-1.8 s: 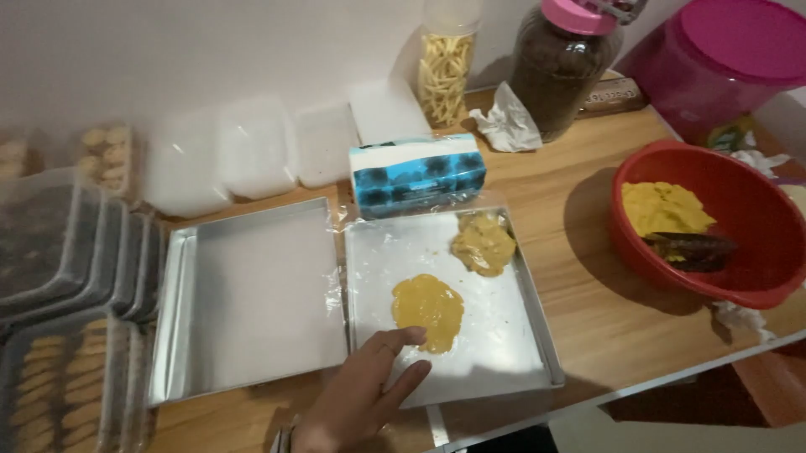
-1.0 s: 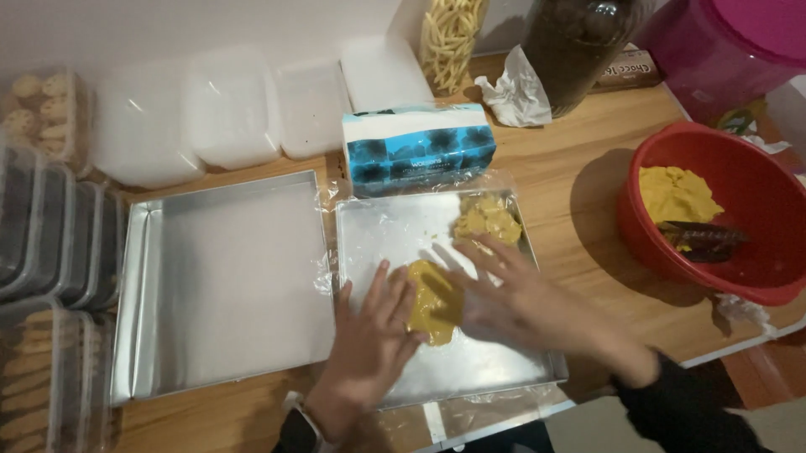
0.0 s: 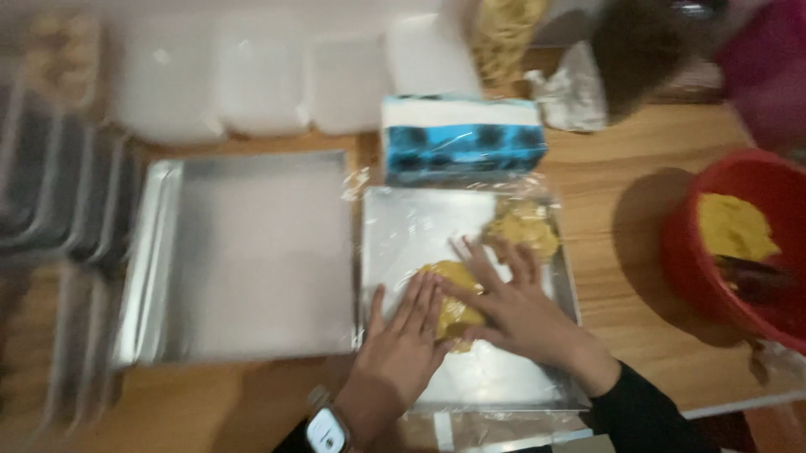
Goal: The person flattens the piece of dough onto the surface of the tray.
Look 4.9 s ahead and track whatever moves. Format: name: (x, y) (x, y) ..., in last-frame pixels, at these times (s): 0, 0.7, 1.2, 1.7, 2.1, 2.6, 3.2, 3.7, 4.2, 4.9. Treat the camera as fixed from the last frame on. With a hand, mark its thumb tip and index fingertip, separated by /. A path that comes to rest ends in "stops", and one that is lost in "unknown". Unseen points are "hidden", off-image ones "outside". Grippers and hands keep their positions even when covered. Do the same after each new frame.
flat yellow dough piece: (450, 303) (451, 304) (459, 302) (467, 299) (465, 300) (462, 299) (444, 301) stops
left hand: (454, 342)/(442, 284) (460, 337)/(443, 281) (464, 334)/(442, 273) (465, 333)/(447, 273) (467, 333)/(449, 272) (431, 300)/(441, 259) (370, 301)/(403, 256) (361, 301)/(389, 243) (364, 303)/(388, 241) (370, 303)/(389, 242)
right hand: (458, 333)/(436, 278) (462, 333)/(447, 265) (475, 332)/(444, 304) (483, 308)/(473, 254) (475, 358)/(448, 296) (478, 326)/(449, 286) (469, 320)/(441, 273) (446, 344)/(412, 298) (449, 359)/(413, 335) (453, 308)/(430, 269)

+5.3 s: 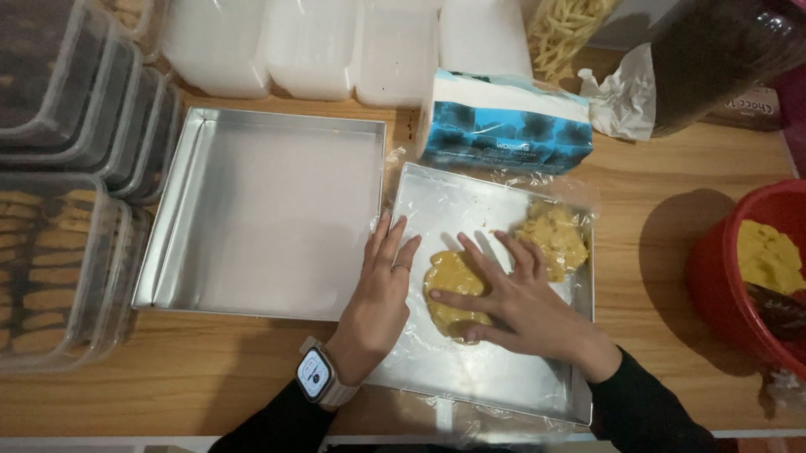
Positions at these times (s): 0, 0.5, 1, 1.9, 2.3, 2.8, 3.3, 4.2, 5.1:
left hand: (382, 281)/(417, 237) (388, 276)/(415, 247) (414, 274)/(440, 251) (418, 280)/(455, 254) (418, 282)/(452, 261) (395, 288)/(455, 258) (389, 286)/(444, 248) (387, 295)/(440, 249) (394, 286)/(451, 247)
right hand: (461, 332)/(431, 297) (465, 300)/(448, 256) (466, 307)/(463, 241) (467, 362)/(433, 305) (474, 374)/(435, 333) (473, 311)/(446, 285) (469, 294)/(456, 246) (463, 318)/(442, 265) (462, 347)/(436, 292)

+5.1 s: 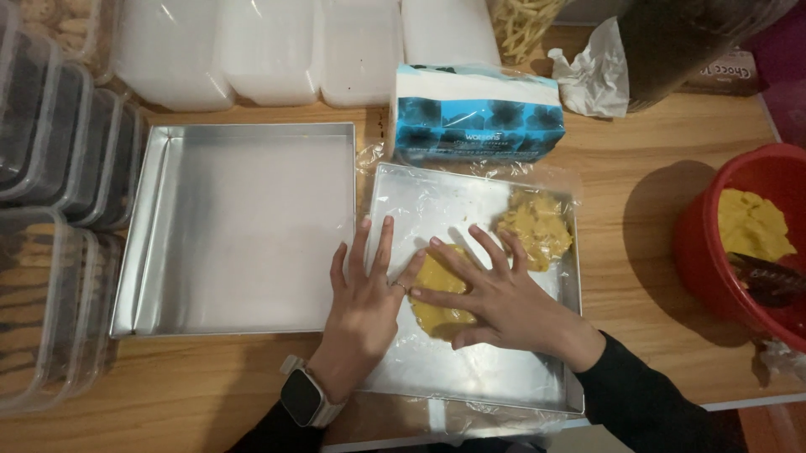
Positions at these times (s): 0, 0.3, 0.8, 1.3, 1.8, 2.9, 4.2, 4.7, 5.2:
right hand: (444, 345)/(413, 292) (448, 317)/(426, 262) (452, 319)/(445, 242) (476, 359)/(432, 298) (474, 389)/(425, 335) (456, 368)/(422, 299) (482, 343)/(466, 279) (464, 326)/(442, 280) (467, 313)/(460, 257)

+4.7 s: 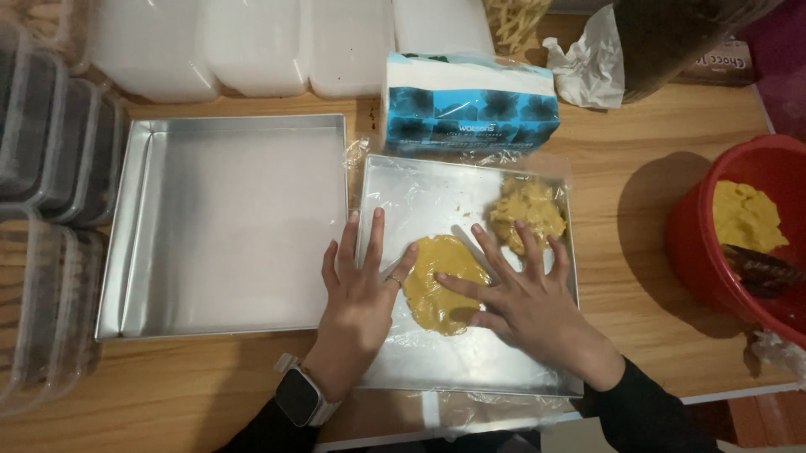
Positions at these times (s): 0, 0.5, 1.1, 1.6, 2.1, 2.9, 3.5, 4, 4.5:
left hand: (364, 281)/(418, 243) (366, 289)/(417, 246) (368, 297)/(418, 248) (379, 285)/(420, 246) (374, 284)/(417, 247) (377, 279)/(413, 240) (451, 326)/(455, 265) (436, 336)/(423, 284) (458, 330)/(425, 314)
right hand: (462, 320)/(439, 274) (465, 307)/(457, 250) (455, 337)/(417, 297) (453, 303)/(437, 248) (451, 307)/(451, 234) (448, 298)/(434, 243) (448, 299)/(443, 233) stops

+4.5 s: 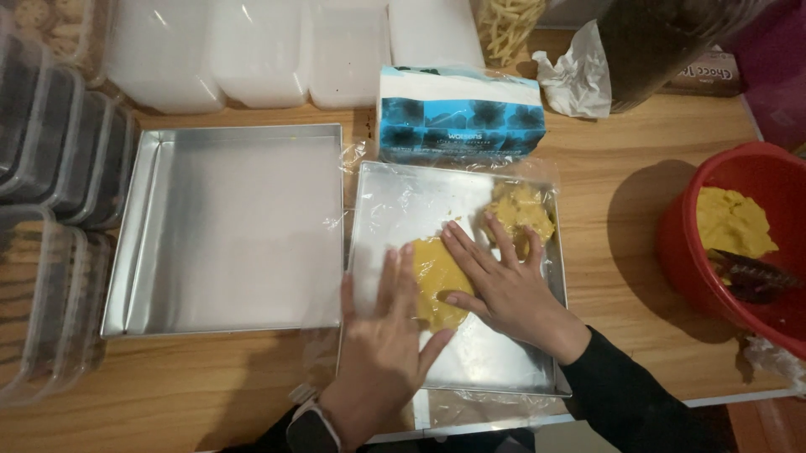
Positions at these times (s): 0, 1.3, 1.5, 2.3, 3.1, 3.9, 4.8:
left hand: (456, 330)/(425, 316) (429, 298)/(414, 252) (457, 320)/(449, 262) (437, 294)/(422, 245) (456, 326)/(425, 272) (465, 364)/(436, 302) (395, 289)/(419, 251)
right hand: (445, 302)/(444, 233) (443, 308)/(443, 236) (443, 310)/(443, 236) (442, 311)/(443, 236) (445, 313)/(415, 273) (444, 313)/(432, 238) (445, 340)/(417, 270)

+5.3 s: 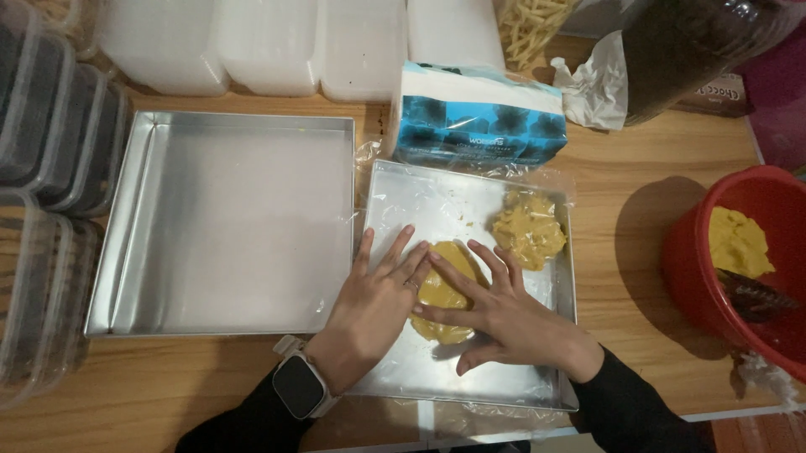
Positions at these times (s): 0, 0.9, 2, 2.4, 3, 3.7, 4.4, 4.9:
left hand: (403, 299)/(431, 254) (407, 297)/(434, 253) (403, 291)/(433, 252) (412, 289)/(434, 252) (403, 286)/(438, 250) (404, 288)/(441, 254) (411, 287)/(440, 254) (405, 283)/(439, 252)
right hand: (451, 370)/(416, 311) (454, 365)/(419, 303) (462, 356)/(427, 305) (471, 371)/(436, 336) (474, 320)/(451, 262) (485, 349)/(456, 329) (472, 331)/(442, 296) (479, 308)/(455, 271)

